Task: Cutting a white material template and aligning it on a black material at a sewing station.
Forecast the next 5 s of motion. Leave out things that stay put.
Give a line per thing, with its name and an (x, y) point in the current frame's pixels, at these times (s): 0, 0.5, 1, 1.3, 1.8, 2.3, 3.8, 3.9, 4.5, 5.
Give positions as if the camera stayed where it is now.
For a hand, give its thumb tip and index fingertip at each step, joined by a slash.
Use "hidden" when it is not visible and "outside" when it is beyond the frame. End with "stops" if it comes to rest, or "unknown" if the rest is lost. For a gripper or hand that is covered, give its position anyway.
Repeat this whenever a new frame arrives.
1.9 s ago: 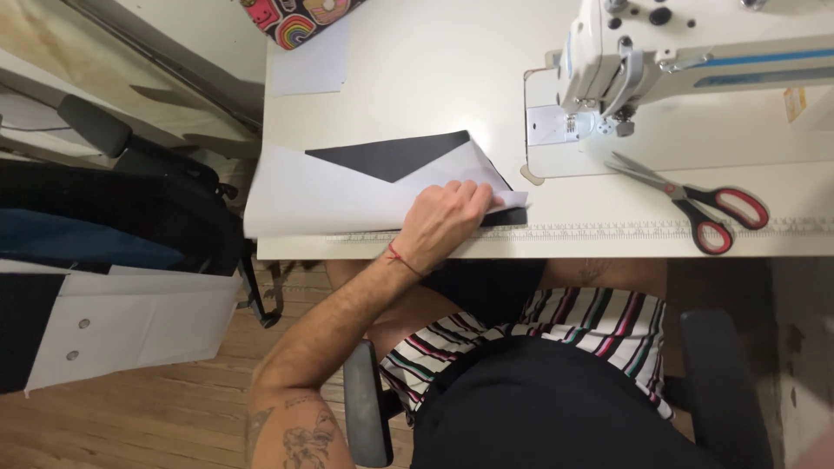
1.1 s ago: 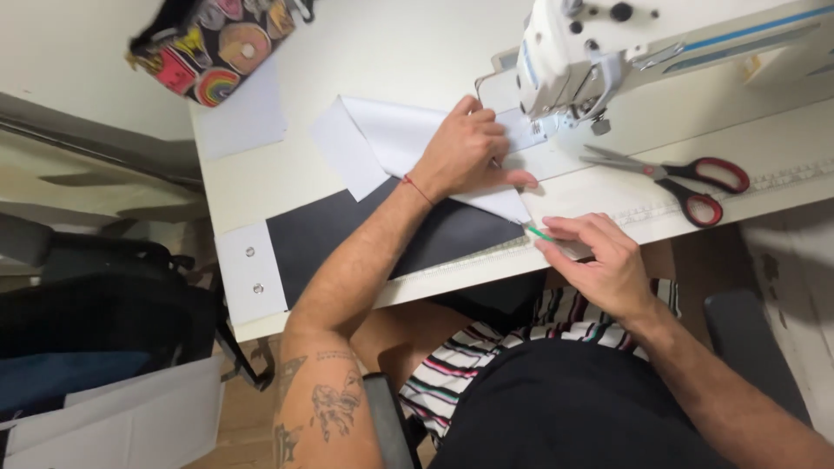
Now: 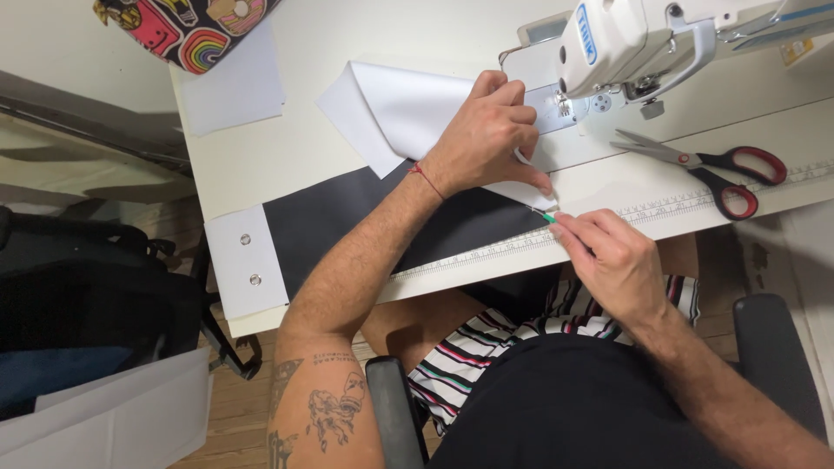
white fabric piece: (410, 112) (403, 109) (452, 82) (398, 107) (391, 130) (398, 133) (372, 143) (371, 141) (368, 146) (363, 159)
green seam ripper: (551, 220) (549, 212) (542, 211) (552, 216) (546, 211) (552, 220) (532, 189) (531, 186) (526, 181) (524, 186)
left hand: (554, 199)/(518, 156) (563, 187)/(508, 152) (567, 169)/(528, 161) (527, 227)/(510, 159) (519, 189)/(511, 183) (523, 204)/(517, 194) (509, 165)/(512, 158) (508, 165)/(511, 158) (505, 158)/(508, 152) (492, 141)/(495, 133)
right hand: (553, 229)/(558, 216) (548, 217)/(550, 209) (531, 212)/(543, 210) (538, 213)/(545, 210) (541, 214)/(545, 209) (536, 211)/(541, 208) (528, 192)/(533, 189) (526, 190)/(532, 188) stops

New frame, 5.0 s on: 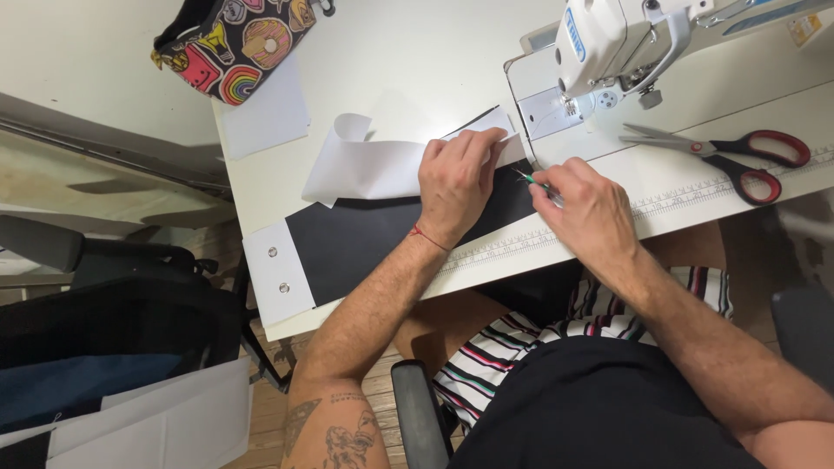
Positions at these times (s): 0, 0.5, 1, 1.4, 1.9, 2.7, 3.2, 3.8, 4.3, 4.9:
white fabric piece: (380, 167) (379, 167) (374, 158) (374, 156) (371, 150) (366, 154) (373, 120) (360, 134) (367, 120) (365, 121)
green seam ripper: (537, 184) (538, 175) (525, 157) (528, 159) (529, 143) (517, 157) (517, 185) (528, 154) (508, 160) (532, 159)
left hand: (500, 142)/(503, 134) (504, 142)/(506, 137) (508, 150)/(511, 141) (483, 114)/(482, 109) (492, 120)/(489, 114) (509, 151)/(462, 87) (493, 144)/(493, 127) (494, 124)/(490, 120) (493, 121)/(490, 120) (493, 116)/(487, 113)
right hand: (535, 188)/(539, 184) (538, 184)/(541, 176) (537, 163)/(539, 158) (534, 164)/(540, 163) (536, 141)/(536, 135) (525, 168)/(523, 151) (530, 189)/(529, 186) (538, 161)/(534, 154) (522, 162)/(518, 158) (540, 156)/(539, 159)

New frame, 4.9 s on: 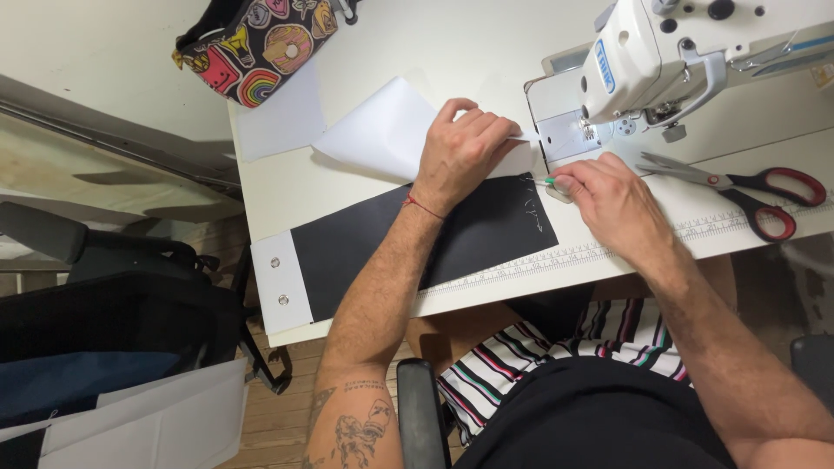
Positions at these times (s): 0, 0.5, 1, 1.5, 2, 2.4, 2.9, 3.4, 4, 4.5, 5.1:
white fabric piece: (387, 133) (387, 131) (382, 135) (385, 132) (387, 131) (379, 130) (436, 76) (457, 65) (490, 86) (496, 80) (498, 75)
green seam ripper: (551, 181) (547, 173) (530, 182) (547, 170) (525, 176) (519, 189) (550, 170) (543, 166) (562, 187) (597, 194) (549, 185)
left hand: (515, 136)/(510, 133) (515, 140)/(509, 137) (509, 123)/(502, 121) (515, 131)/(509, 127) (518, 129)/(511, 127) (510, 120)/(504, 119) (524, 109)/(526, 126) (517, 109)/(526, 132) (509, 152)/(487, 141) (532, 213)/(536, 171) (529, 223)/(533, 142)
right hand: (560, 179)/(558, 181) (556, 175)/(553, 171) (537, 182)/(533, 180) (550, 170)/(550, 166) (528, 176)/(528, 172) (530, 192)/(526, 186) (555, 179)/(553, 165) (548, 175)/(544, 164) (569, 190)/(564, 181) (586, 202)/(589, 186) (552, 191)/(555, 185)

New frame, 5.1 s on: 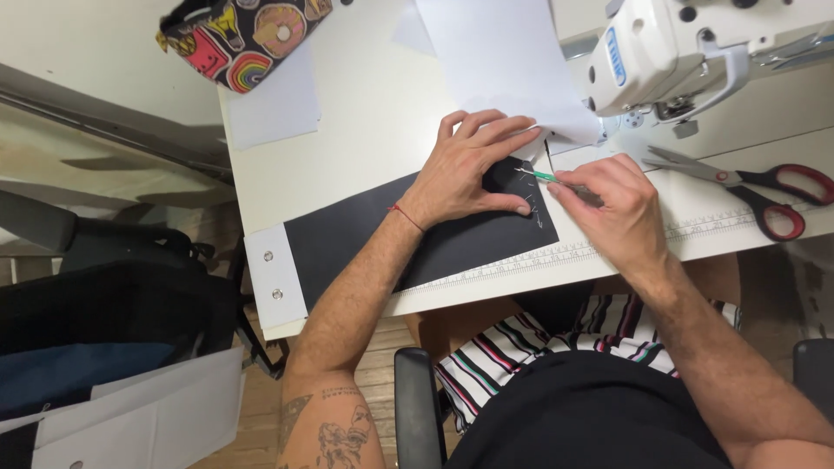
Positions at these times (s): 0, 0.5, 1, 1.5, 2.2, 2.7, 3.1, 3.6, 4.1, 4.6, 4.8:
white fabric piece: (502, 63) (503, 71) (504, 75) (504, 73) (512, 71) (518, 74) (507, 61) (516, 49) (521, 59) (525, 61) (529, 61)
green seam ripper: (553, 180) (548, 177) (546, 176) (539, 171) (539, 166) (541, 173) (543, 175) (543, 167) (539, 160) stops
left hand: (531, 219)/(537, 134) (528, 221)/(537, 131) (537, 215)/(543, 132) (537, 217)/(542, 124) (538, 223)/(540, 107) (525, 207)/(527, 154) (499, 141)/(512, 144) (518, 169)/(530, 112) (514, 166)/(539, 121) stops
right hand: (556, 185)/(559, 180) (548, 182)/(552, 182) (551, 182)/(550, 176) (543, 177)/(550, 181) (543, 171)/(546, 174) (540, 175)/(542, 176) (539, 177)/(543, 173) (544, 171)/(547, 174) (539, 160)/(542, 160) stops

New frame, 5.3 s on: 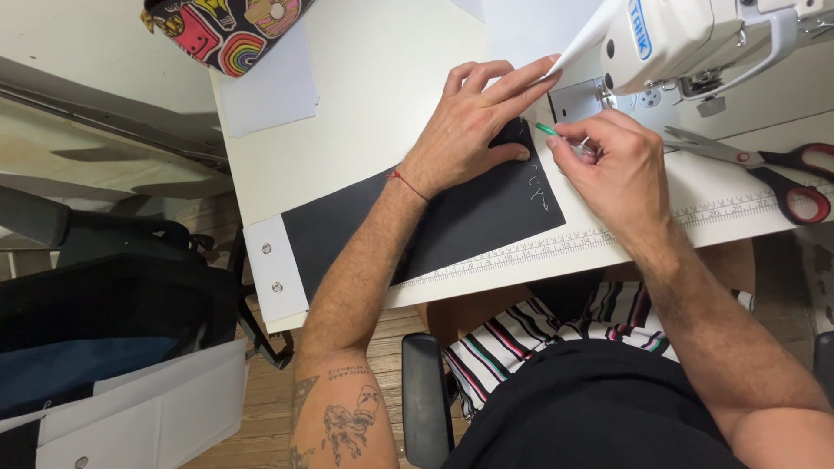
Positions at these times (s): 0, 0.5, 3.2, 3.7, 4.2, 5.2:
white fabric piece: (547, 29) (543, 33) (400, 183) (445, 216) (440, 223) (434, 228)
left hand: (524, 158)/(552, 78) (520, 149)/(556, 81) (350, 187)/(307, 146) (497, 156)/(476, 130) (495, 145)/(476, 137) (495, 146)/(476, 138)

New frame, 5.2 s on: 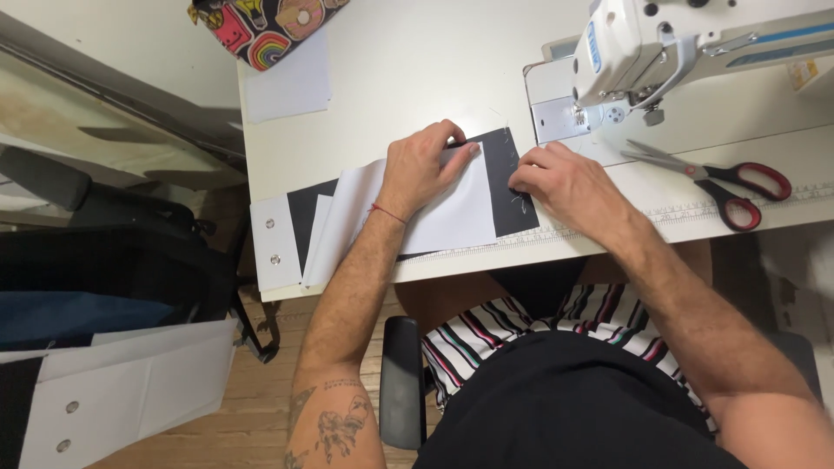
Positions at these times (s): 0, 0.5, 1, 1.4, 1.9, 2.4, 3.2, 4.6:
right hand: (520, 186)/(520, 186) (529, 218)/(531, 188) (607, 235)/(528, 233) (520, 229)/(515, 206) (558, 271)/(581, 293) (522, 194)/(527, 192) (529, 195)/(529, 186) (539, 149)/(544, 158)

